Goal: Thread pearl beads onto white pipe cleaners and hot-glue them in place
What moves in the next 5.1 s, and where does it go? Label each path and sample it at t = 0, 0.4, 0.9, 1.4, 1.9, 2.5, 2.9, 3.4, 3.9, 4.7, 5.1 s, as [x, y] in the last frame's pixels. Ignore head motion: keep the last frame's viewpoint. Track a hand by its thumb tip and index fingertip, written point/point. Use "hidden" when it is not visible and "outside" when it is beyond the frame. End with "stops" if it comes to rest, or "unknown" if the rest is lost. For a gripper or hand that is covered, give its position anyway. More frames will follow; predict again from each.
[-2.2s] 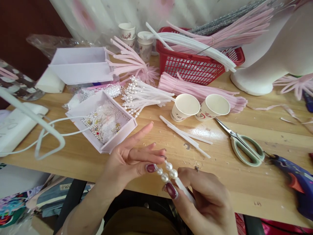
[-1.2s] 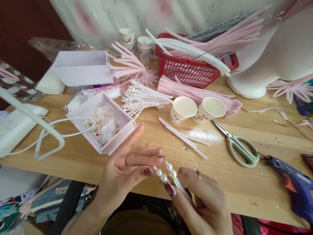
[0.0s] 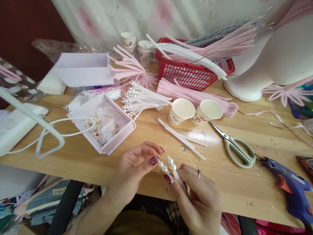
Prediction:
left hand: [158, 155]/[157, 158] [160, 154]/[159, 157] [162, 158]/[159, 161] [158, 158]/[159, 157] [159, 159]/[160, 163] [150, 154]/[156, 157] [161, 158]/[157, 161] [154, 156]/[158, 160] [159, 158]/[157, 161] [158, 154]/[159, 156] [157, 153]/[159, 155]
right hand: [170, 175]/[167, 186] [169, 173]/[168, 184] [172, 175]/[171, 187] [173, 176]/[172, 187] [173, 177]/[172, 190] [172, 176]/[171, 187] [170, 176]/[166, 185] [169, 174]/[167, 184] [170, 176]/[168, 189] [170, 172]/[170, 187] [169, 173]/[171, 190]

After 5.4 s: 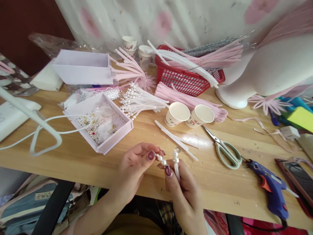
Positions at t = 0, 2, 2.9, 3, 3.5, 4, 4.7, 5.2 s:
white pipe cleaners with pearl beads: [173, 167] [171, 172] [160, 178] [161, 178] [162, 181] [162, 184] [159, 184] [156, 185]
left hand: [156, 151]/[158, 152] [115, 128]/[104, 161] unknown
right hand: [168, 169]/[166, 184] [174, 169]/[168, 172] [161, 175]/[158, 184] [162, 175]/[159, 184] [163, 177]/[160, 186] [164, 180]/[162, 192] [161, 181]/[159, 191] [160, 184]/[155, 189]

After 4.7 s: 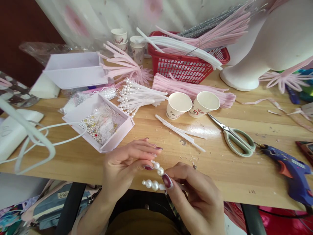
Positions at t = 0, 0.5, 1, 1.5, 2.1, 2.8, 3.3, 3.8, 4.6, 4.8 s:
white pipe cleaners with pearl beads: [162, 181] [160, 182] [158, 183] [157, 182] [161, 180] [165, 183] [166, 184] [165, 179] [167, 174] [166, 174]
left hand: [154, 161]/[156, 161] [151, 162]/[155, 162] [149, 163]/[153, 166] [149, 167]/[151, 170] [152, 169]/[153, 171] [157, 178]/[158, 174] [158, 176]/[160, 172] [155, 167]/[159, 165] [147, 155]/[161, 157] [159, 159]/[159, 158]
right hand: [165, 178]/[163, 188] [165, 180]/[159, 186] [164, 180]/[156, 186] [165, 181]/[154, 182] [174, 179]/[162, 177] [177, 187]/[167, 184] [176, 183]/[167, 185] [175, 180]/[166, 180] [174, 176]/[168, 176] [175, 176]/[166, 173]

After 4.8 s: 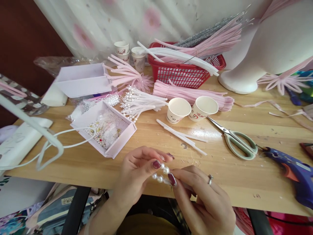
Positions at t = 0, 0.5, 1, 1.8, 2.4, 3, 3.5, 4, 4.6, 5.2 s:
white pipe cleaners with pearl beads: [167, 177] [167, 177] [168, 178] [170, 182] [172, 181] [171, 178] [173, 179] [174, 177] [174, 183] [181, 186]
left hand: [160, 162]/[160, 162] [157, 154]/[164, 153] [161, 161]/[162, 164] [160, 162]/[167, 162] [160, 162]/[167, 167] [130, 138]/[137, 155] [166, 157]/[168, 160] [147, 140]/[147, 138] [166, 157]/[166, 167] [138, 146]/[133, 159]
right hand: [176, 179]/[167, 176] [175, 179]/[167, 176] [174, 179]/[167, 178] [178, 182]/[171, 184] [173, 173]/[171, 184] [173, 170]/[172, 180] [175, 171]/[174, 178] [177, 169]/[175, 178] [176, 175]/[176, 184] [182, 177]/[181, 186]

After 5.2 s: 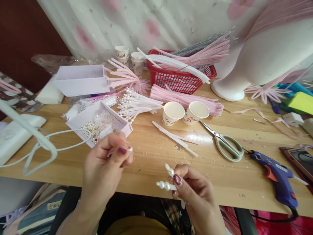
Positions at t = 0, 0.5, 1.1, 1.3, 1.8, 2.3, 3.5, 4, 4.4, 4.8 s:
white pipe cleaners with pearl beads: [172, 183] [180, 168] [188, 162] [192, 165] [190, 169] [171, 175] [167, 177] [170, 166] [163, 164] [165, 168]
small pearl bead: [131, 149] [151, 155] [174, 163] [179, 169] [177, 176] [156, 155] hidden hidden hidden hidden
left hand: [134, 143]/[129, 156] [150, 141]/[146, 161] [148, 136]/[143, 159] [148, 136]/[138, 162] [171, 172]/[180, 175] [154, 151]/[154, 158] [155, 152]/[164, 160] [177, 166]/[179, 167] [165, 156]/[164, 172] [171, 163]/[160, 181]
right hand: [174, 173]/[172, 183] [168, 173]/[165, 166] [173, 161]/[169, 166] [177, 168]/[173, 170] [176, 178]/[176, 178] [174, 167]/[166, 186] [168, 171]/[165, 195] [171, 163]/[165, 173] outside [277, 183]/[279, 187]

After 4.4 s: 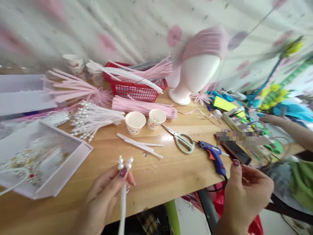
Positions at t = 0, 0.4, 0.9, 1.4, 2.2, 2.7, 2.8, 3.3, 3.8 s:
white pipe cleaners with pearl beads: [124, 178] [126, 181] [121, 181] [115, 189] stops
blue hot glue gun: [214, 153] [215, 153] [227, 166] [173, 175] [175, 176] [176, 176] [174, 176] [174, 176] hidden
left hand: [125, 169]/[127, 186] [131, 174]/[123, 197] [127, 171]/[118, 192] [118, 186]/[110, 198] [123, 189]/[112, 194] [121, 191]/[110, 197] [121, 192]/[112, 197] [122, 190]/[111, 195] [123, 190]/[114, 195]
right hand: [230, 161]/[237, 167] [215, 162]/[216, 164] [230, 169]/[217, 167] [179, 170]/[169, 189] [179, 177]/[176, 195] [183, 173]/[176, 193] [181, 175]/[175, 193] [183, 175]/[173, 196] unknown

